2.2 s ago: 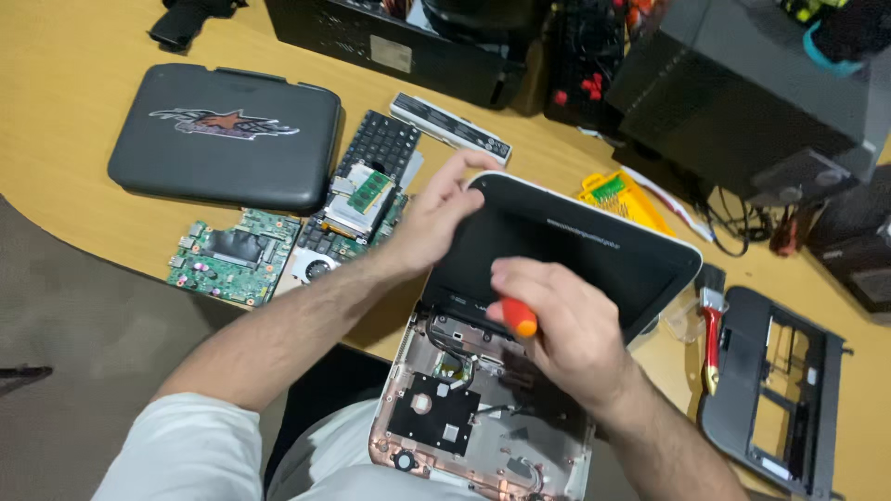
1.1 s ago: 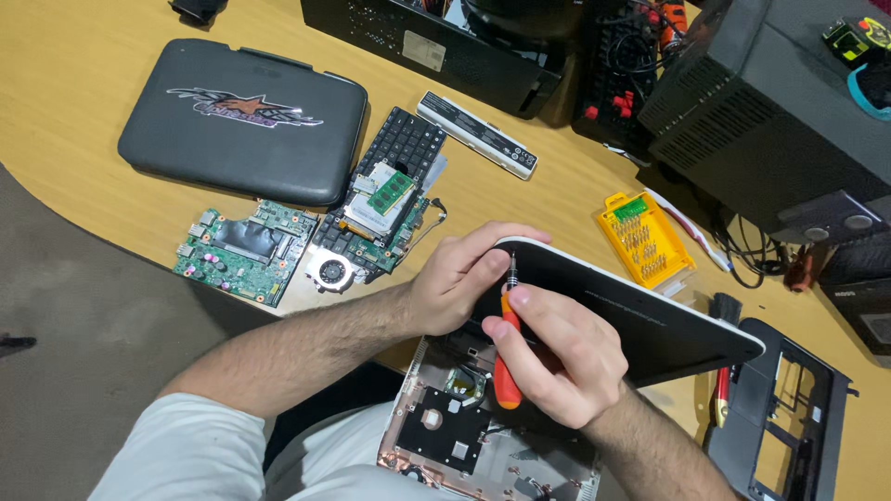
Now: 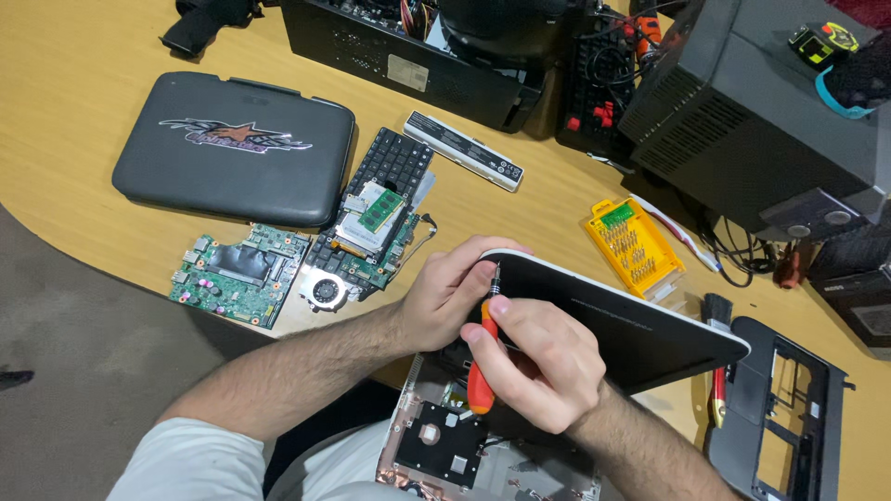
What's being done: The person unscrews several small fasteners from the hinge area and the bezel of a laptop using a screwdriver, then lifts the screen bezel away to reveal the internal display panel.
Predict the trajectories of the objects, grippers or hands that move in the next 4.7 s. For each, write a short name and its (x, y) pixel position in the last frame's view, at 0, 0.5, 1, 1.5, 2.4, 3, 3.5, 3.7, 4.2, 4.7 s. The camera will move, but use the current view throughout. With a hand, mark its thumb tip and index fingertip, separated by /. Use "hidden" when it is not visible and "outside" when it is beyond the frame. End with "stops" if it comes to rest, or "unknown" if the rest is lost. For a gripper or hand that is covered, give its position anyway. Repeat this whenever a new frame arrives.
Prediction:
orange and red screwdriver: (486, 344) (485, 339) (482, 338) (471, 332) (486, 331) (476, 335) (482, 335) (474, 334) (486, 338) (477, 336)
right hand: (471, 322)/(478, 330) (483, 352)/(492, 354) (444, 374)/(472, 349) (433, 374)/(451, 360) (470, 404)/(447, 370) (449, 393)/(448, 369) (455, 411)/(466, 364) (439, 390)/(446, 371) (447, 434)/(475, 375) (448, 406)/(461, 374)

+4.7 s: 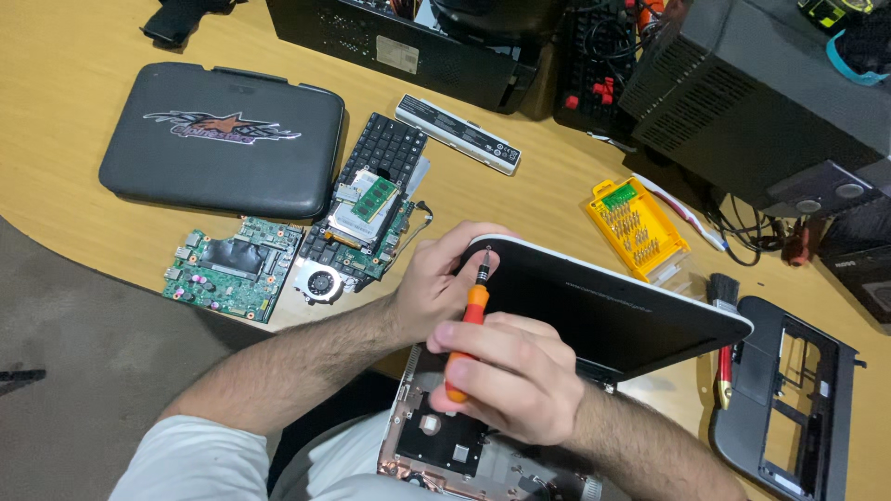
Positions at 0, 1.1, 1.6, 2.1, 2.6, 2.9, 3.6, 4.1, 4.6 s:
partly disassembled laptop: (536, 376) (537, 375) (537, 376) (539, 371) (547, 351) (547, 340) (544, 328) (565, 327) (565, 337)
orange and red screwdriver: (469, 326) (469, 325) (466, 330) (474, 362) (652, 495) (721, 429) (729, 357) (725, 370) (662, 396)
left hand: (487, 249)/(509, 243) (486, 251)/(508, 243) (489, 253)/(511, 244) (492, 249)/(512, 230) (483, 240)/(487, 219) (461, 227)/(454, 207) (464, 225)/(459, 206) (497, 242)/(483, 184) (656, 284)/(664, 234)
right hand: (440, 398)/(453, 366) (460, 407)/(440, 353) (440, 407)/(448, 367) (448, 447)/(460, 403) outside (751, 466)/(732, 448) (711, 340)/(729, 348) (709, 353)/(723, 357) (645, 383)/(661, 386)

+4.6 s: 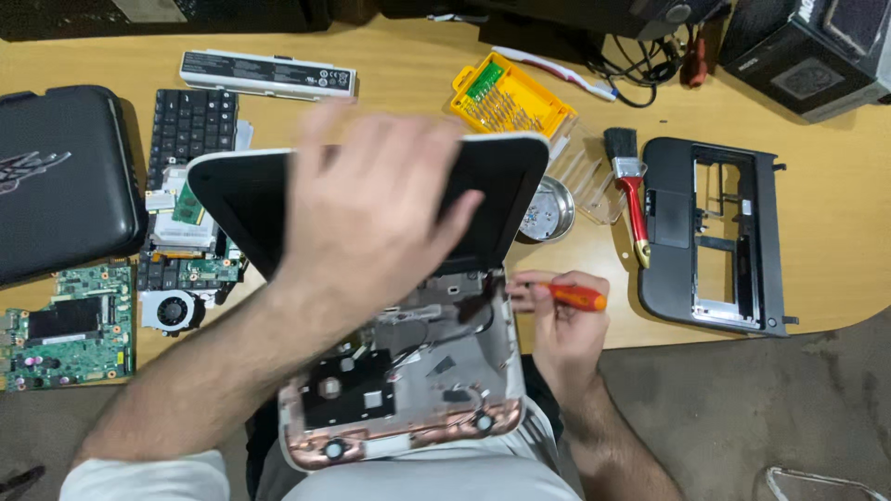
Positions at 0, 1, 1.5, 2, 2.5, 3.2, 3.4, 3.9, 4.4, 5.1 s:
partly disassembled laptop: (393, 289) (379, 308) stops
orange and red screwdriver: (560, 292) (587, 272) (577, 272) (559, 275) (552, 271) (554, 273) (555, 272) (552, 275) (566, 273) (567, 272)
left hand: (480, 188)/(455, 128) (535, 202)/(483, 182) stops
right hand: (540, 286)/(558, 282) (578, 304)/(605, 275) (559, 299)/(590, 275) (534, 285)/(605, 319) (529, 313)/(575, 305) (546, 354)/(588, 325) (595, 355)/(580, 308) (534, 356)/(594, 331) (596, 354)/(580, 310) (598, 351)/(594, 306)

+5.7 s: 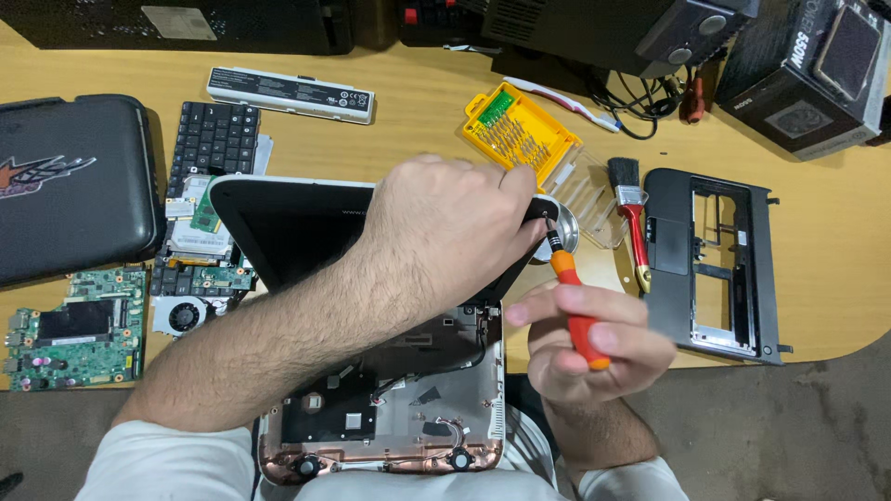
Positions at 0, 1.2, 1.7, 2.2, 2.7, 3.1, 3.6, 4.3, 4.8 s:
orange and red screwdriver: (574, 292) (589, 317) (628, 276) (615, 254) (606, 255) (594, 263) (619, 261) (622, 276) (629, 263)
left hand: (541, 226)/(494, 207) (546, 228)/(495, 210) (547, 229)/(491, 209) (522, 229)/(493, 205) (506, 218)/(495, 206) (514, 227)/(493, 210) (513, 229)/(491, 214) (533, 226)/(492, 209) (506, 234)/(488, 210)
right hand: (576, 357)/(594, 337) (616, 404)/(610, 345) (673, 306)/(657, 265) (585, 241)/(613, 247) (586, 242)/(600, 245) (563, 239)/(582, 241) (581, 243)/(597, 239) (565, 237)/(608, 244) (567, 224)/(617, 232)

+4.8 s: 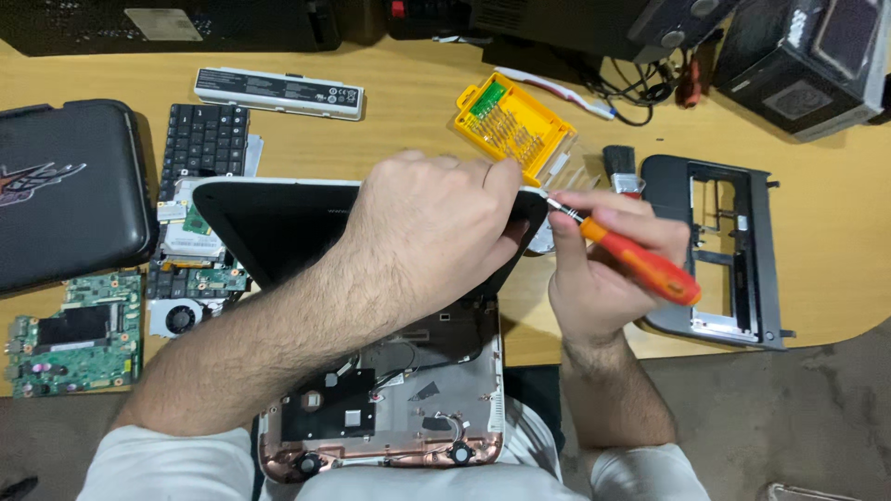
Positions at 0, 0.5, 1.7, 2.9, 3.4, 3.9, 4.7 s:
orange and red screwdriver: (622, 250) (614, 256) (602, 274) (647, 211) (629, 248) (635, 179) (631, 174)
left hand: (499, 226)/(480, 202) (508, 221)/(484, 196) (513, 222)/(483, 208) (500, 230)/(476, 206) (499, 232)/(485, 199) (497, 235)/(486, 196) (529, 193)/(513, 206)
right hand: (558, 213)/(609, 219) (552, 208)/(598, 220) (535, 227)/(580, 228) (563, 194)/(612, 194) (551, 220)/(588, 210) (555, 189)/(594, 172) (557, 191)/(592, 174)

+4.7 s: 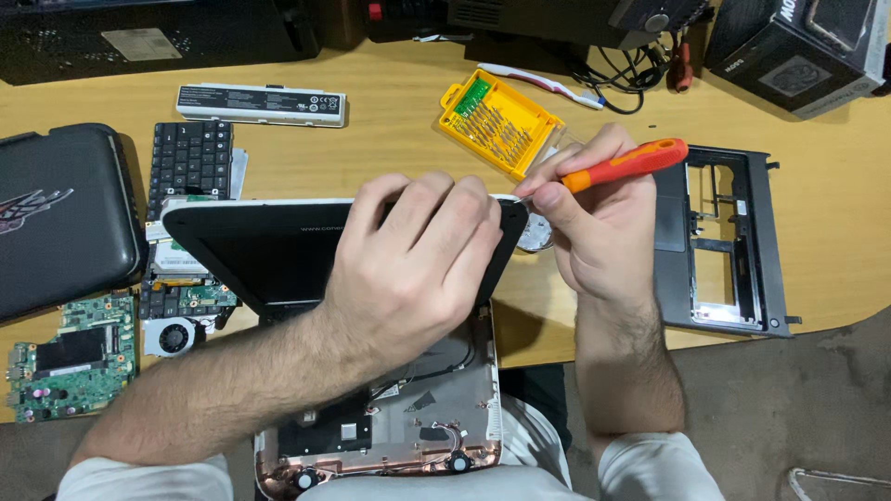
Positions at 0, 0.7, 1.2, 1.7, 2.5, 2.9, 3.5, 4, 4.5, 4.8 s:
partly disassembled laptop: (369, 331) (379, 324) (381, 323) (383, 322) stops
orange and red screwdriver: (608, 170) (618, 247) (583, 292) (601, 274) (612, 261) (603, 278) (613, 213) (603, 274) stops
left hand: (498, 198)/(484, 212) (506, 213)/(486, 209) (508, 214)/(489, 211) (509, 231)/(489, 210) (510, 227)/(491, 213) (510, 227)/(492, 212) (505, 227)/(490, 211) (513, 221)/(512, 211) (517, 226)/(517, 219) (518, 224)/(517, 217)
right hand: (533, 191)/(569, 171) (554, 221)/(601, 224) (536, 245)/(574, 253) (551, 239)/(592, 252) (556, 225)/(593, 239) (548, 237)/(592, 253) (549, 212)/(580, 206) (540, 235)/(579, 242) (555, 246)/(591, 257) (555, 247)/(592, 259)

